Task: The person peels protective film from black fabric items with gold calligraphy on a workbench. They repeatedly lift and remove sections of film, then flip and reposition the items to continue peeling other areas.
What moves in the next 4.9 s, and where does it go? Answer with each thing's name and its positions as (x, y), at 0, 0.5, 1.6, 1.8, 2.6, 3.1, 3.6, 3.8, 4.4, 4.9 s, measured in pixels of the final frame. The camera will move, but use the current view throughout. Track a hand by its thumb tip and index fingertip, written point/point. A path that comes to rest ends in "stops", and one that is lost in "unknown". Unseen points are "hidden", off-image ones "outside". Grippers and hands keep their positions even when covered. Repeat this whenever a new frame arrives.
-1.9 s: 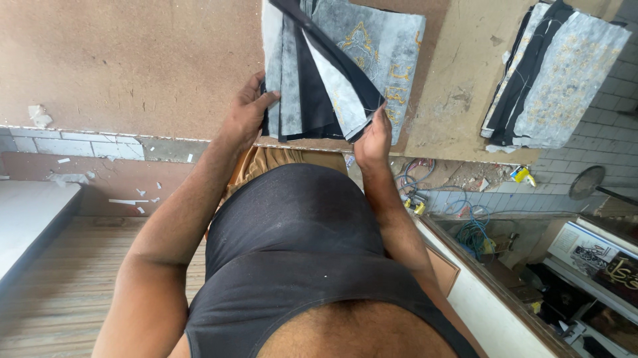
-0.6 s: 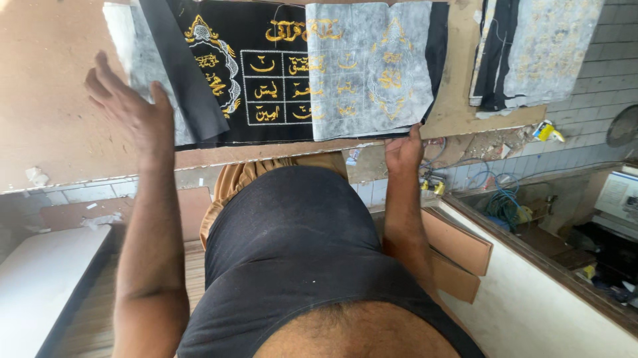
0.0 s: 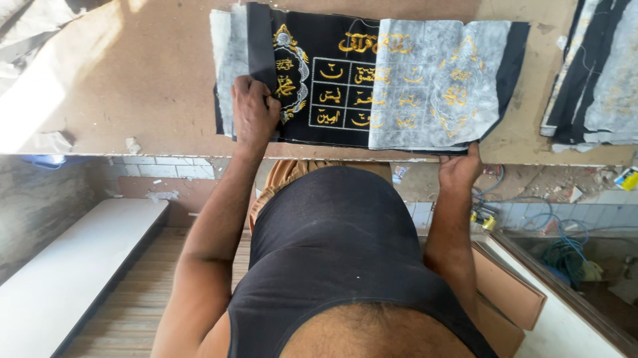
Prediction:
stack of black fabric panels with gold calligraphy: (364, 85) (373, 80) (386, 74) (381, 79) (366, 82) (360, 82) (362, 82) (347, 87) (349, 75) (351, 80)
left hand: (266, 97)/(261, 90) (223, 89)/(206, 70) (362, 68)/(365, 65) (284, 83)/(287, 81) (253, 92)/(237, 95) (295, 116)/(285, 109) (224, 111)/(204, 99) (221, 114)/(195, 92) (319, 84)/(308, 56) (303, 90)/(307, 61)
right hand: (475, 139)/(466, 128) (482, 141)/(479, 134) (512, 132)/(497, 123) (503, 136)/(488, 130) (480, 131)/(486, 130) (477, 129)/(482, 127) (482, 133)/(489, 131) (491, 138)/(498, 134) (403, 128)/(420, 110) (372, 122)/(382, 101)

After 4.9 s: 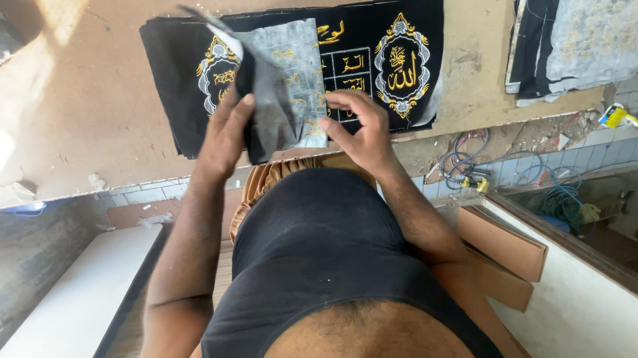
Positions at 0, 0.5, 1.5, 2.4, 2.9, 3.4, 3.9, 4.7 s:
stack of black fabric panels with gold calligraphy: (294, 82) (289, 78) (295, 81) (299, 80) (296, 80) (309, 76) stops
left hand: (244, 102)/(246, 70) (250, 103)/(234, 76) (181, 110)/(172, 96) (189, 103)/(174, 108) (177, 90)/(172, 89) (188, 96)/(167, 83) (189, 91)/(171, 84) (352, 101)/(338, 59)
right hand: (325, 120)/(331, 96) (360, 70)/(348, 71) (431, 78)/(438, 81) (425, 69)/(439, 76) (423, 65)/(434, 65) (441, 61)/(438, 54) (444, 50)/(439, 68) (440, 56)/(450, 72)

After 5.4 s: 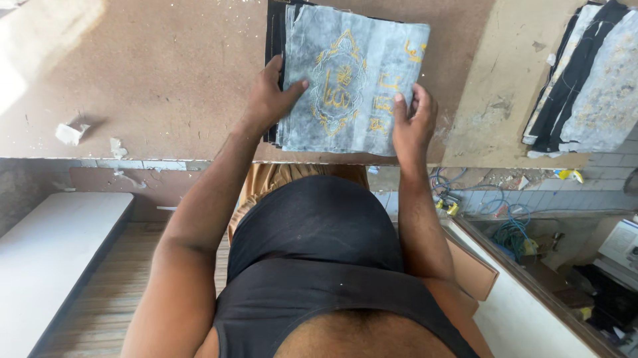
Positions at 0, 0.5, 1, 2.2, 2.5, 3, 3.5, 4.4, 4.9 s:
stack of black fabric panels with gold calligraphy: (347, 82) (348, 82) (373, 84) (340, 85) (339, 85) (342, 84) (347, 85) (369, 72) (369, 72)
left hand: (305, 83)/(287, 58) (297, 79)/(283, 57) (318, 93)/(317, 61) (273, 121)/(268, 107) (284, 124)/(272, 113) (295, 129)/(282, 112) (308, 125)/(265, 100) (331, 105)/(319, 72) (355, 102)/(332, 68)
right hand: (398, 93)/(414, 83) (399, 98)/(409, 96) (422, 92)/(428, 89) (308, 129)/(310, 124) (309, 123)/(318, 119) (309, 117)/(312, 102) (303, 111)/(306, 109) (345, 120)/(357, 107) (437, 81)/(452, 70)

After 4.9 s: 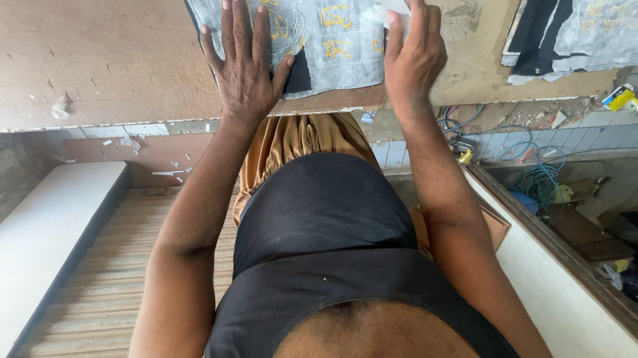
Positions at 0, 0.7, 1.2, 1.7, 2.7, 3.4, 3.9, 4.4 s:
torn strip of white backing film: hidden (329, 68) (405, 47) (422, 42) hidden hidden hidden hidden
left hand: (292, 55)/(258, 9) (314, 41)/outside (317, 43)/outside (315, 42)/outside (289, 75)/(270, 51) (286, 103)/(272, 80) (293, 102)/(280, 80) (291, 105)/(279, 84)
right hand: (392, 18)/(409, 0) (330, 62)/(339, 66) (419, 16)/(423, 24) (428, 46)/(438, 40) outside (253, 48)/(242, 43) (250, 47)/(251, 47) unknown

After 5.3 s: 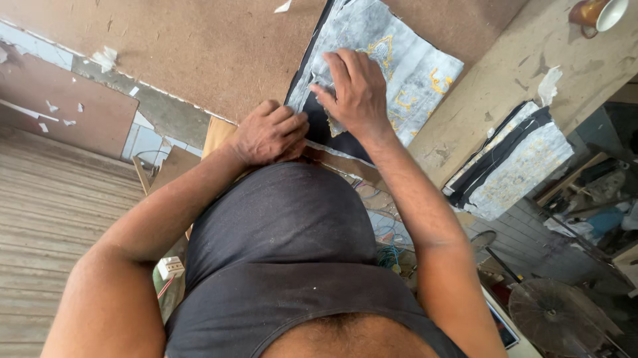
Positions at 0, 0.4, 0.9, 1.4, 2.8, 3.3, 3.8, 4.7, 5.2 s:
left hand: (303, 143)/(303, 128) (300, 141)/(303, 126) (297, 141)/(299, 128) (296, 138)/(303, 124) (299, 135)/(305, 122) (365, 92)/(358, 30) (368, 91)/(350, 23) (367, 101)/(356, 43) (395, 96)/(386, 17)
right hand: (318, 78)/(331, 60) (314, 90)/(327, 79) (317, 105)/(324, 100) (321, 87)/(336, 73) unknown

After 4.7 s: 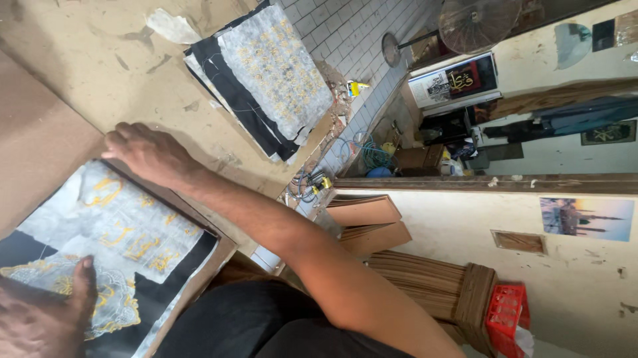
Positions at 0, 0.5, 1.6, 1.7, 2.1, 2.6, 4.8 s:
long ragged strip of white backing film: hidden (62, 188) (25, 263) (38, 258) (126, 149) (99, 150) hidden
left hand: (91, 268)/(3, 284) (77, 255)/outside (60, 272)/outside (61, 274)/outside (59, 275)/outside (60, 270)/outside (64, 284)/outside
right hand: (102, 163)/(113, 146) (34, 246)/(70, 214) (45, 272)/(23, 251) (55, 259)/(50, 238) (119, 121)/(148, 119) (121, 143)/(126, 140) outside

